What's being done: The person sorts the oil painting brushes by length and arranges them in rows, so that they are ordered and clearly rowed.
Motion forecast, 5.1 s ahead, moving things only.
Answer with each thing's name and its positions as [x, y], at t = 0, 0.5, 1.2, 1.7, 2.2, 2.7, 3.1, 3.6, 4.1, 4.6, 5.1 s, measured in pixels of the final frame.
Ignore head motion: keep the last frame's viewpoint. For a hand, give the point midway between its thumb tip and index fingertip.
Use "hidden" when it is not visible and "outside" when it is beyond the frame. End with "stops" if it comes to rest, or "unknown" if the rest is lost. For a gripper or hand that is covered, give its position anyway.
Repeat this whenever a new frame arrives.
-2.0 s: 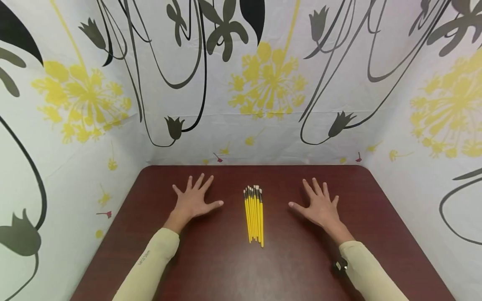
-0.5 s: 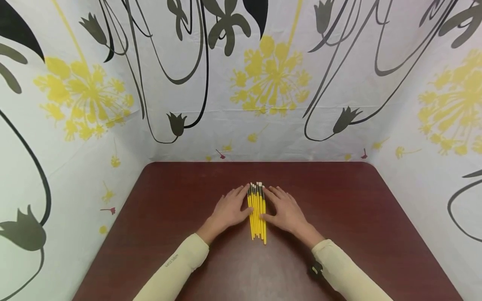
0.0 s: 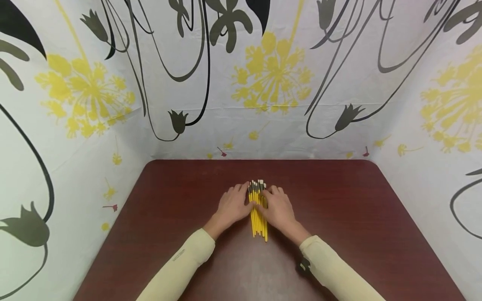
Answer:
thin yellow paintbrush: hidden hidden [250, 209] [249, 212] [248, 215] [248, 215] [248, 214] [248, 212] [245, 206] [240, 197] [237, 189]
thin yellow paintbrush: hidden hidden hidden [261, 207] [261, 208] [261, 207] [261, 207] [261, 207] [259, 200] [250, 195] [247, 188]
long flat yellow paintbrush: [266, 212] [266, 212] [266, 211] [267, 212] [268, 212] [269, 212] [272, 212] [277, 214] stops
left hand: [256, 192] [254, 201] [251, 204] [251, 206] [250, 208] [250, 208] [251, 207] [250, 207] [247, 201] [241, 193] [238, 185]
right hand: [262, 199] [263, 200] [266, 201] [265, 201] [267, 204] [266, 204] [266, 207] [266, 207] [265, 202] [259, 196] [255, 189]

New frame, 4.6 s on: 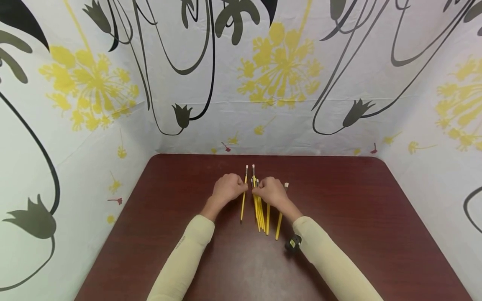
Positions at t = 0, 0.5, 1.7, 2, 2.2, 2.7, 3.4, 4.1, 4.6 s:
thin yellow paintbrush: [244, 193] [241, 185] [238, 174] stops
thin yellow paintbrush: [255, 191] [251, 184] [243, 176] stops
left hand: [245, 189] [242, 181] [242, 169] [243, 170] [243, 170] [242, 170] [241, 171] [240, 170] [247, 175]
right hand: [263, 192] [259, 185] [248, 177] [250, 176] [249, 175] [249, 175] [248, 174] [248, 175] [254, 181]

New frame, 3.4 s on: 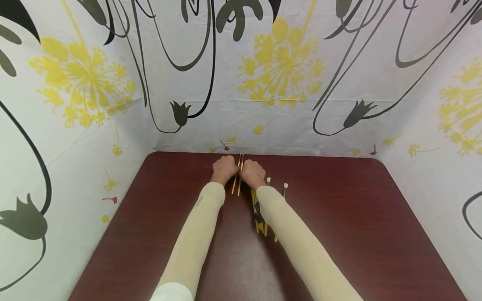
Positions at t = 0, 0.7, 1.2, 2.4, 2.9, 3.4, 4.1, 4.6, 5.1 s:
left hand: [240, 170] [239, 170] [246, 174] [254, 203] stops
right hand: [247, 174] [247, 175] [253, 181] [266, 205] [267, 206] [267, 209] [271, 211] [269, 209] [269, 207]

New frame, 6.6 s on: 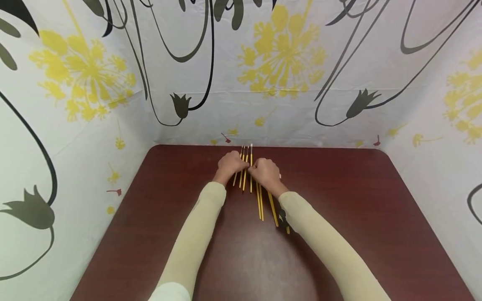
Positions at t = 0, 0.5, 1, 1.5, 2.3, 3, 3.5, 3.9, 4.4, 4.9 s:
left hand: [248, 166] [247, 165] [247, 163] [246, 163] [247, 162] [256, 173] [258, 189] [259, 194] stops
right hand: [259, 172] [257, 172] [256, 169] [256, 169] [257, 170] [266, 184] [268, 195] [268, 201] [268, 204] [272, 207]

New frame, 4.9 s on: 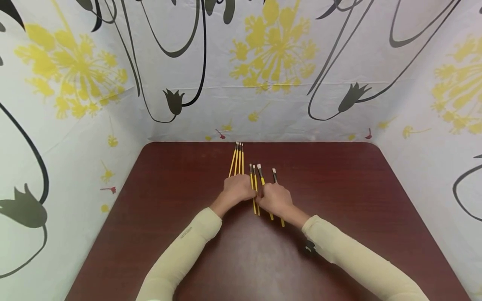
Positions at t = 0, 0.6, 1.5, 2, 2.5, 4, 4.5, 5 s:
thin yellow paintbrush: [253, 189] [253, 189] [251, 183] [249, 171] [248, 164] stops
thin yellow paintbrush: [256, 190] [257, 192] [258, 187] [255, 176] [254, 164] [250, 162] stops
left hand: [255, 192] [255, 194] [253, 189] [251, 178] [250, 169] [249, 164] stops
right hand: [267, 201] [267, 203] [266, 200] [262, 189] [262, 177] [258, 172] stops

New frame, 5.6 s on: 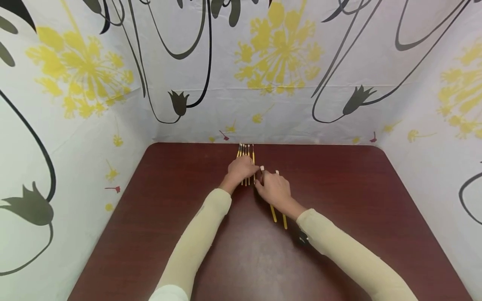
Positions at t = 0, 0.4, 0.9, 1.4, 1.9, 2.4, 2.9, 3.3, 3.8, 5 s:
wide flat yellow paintbrush: [269, 194] [269, 194] [269, 194] [269, 193] [269, 193] [268, 194] [267, 194] [260, 195] [246, 200] [232, 217]
long flat yellow paintbrush: [282, 200] [282, 200] [282, 200] [282, 199] [283, 198] [282, 199] [278, 197] [269, 197] [256, 203] [245, 219]
left hand: [258, 170] [267, 179] [269, 189] [271, 190] [273, 191] [270, 191] [269, 192] [261, 192] [247, 198] [234, 213]
right hand: [263, 183] [276, 189] [285, 194] [286, 196] [286, 198] [286, 198] [283, 196] [275, 194] [263, 199] [251, 214]

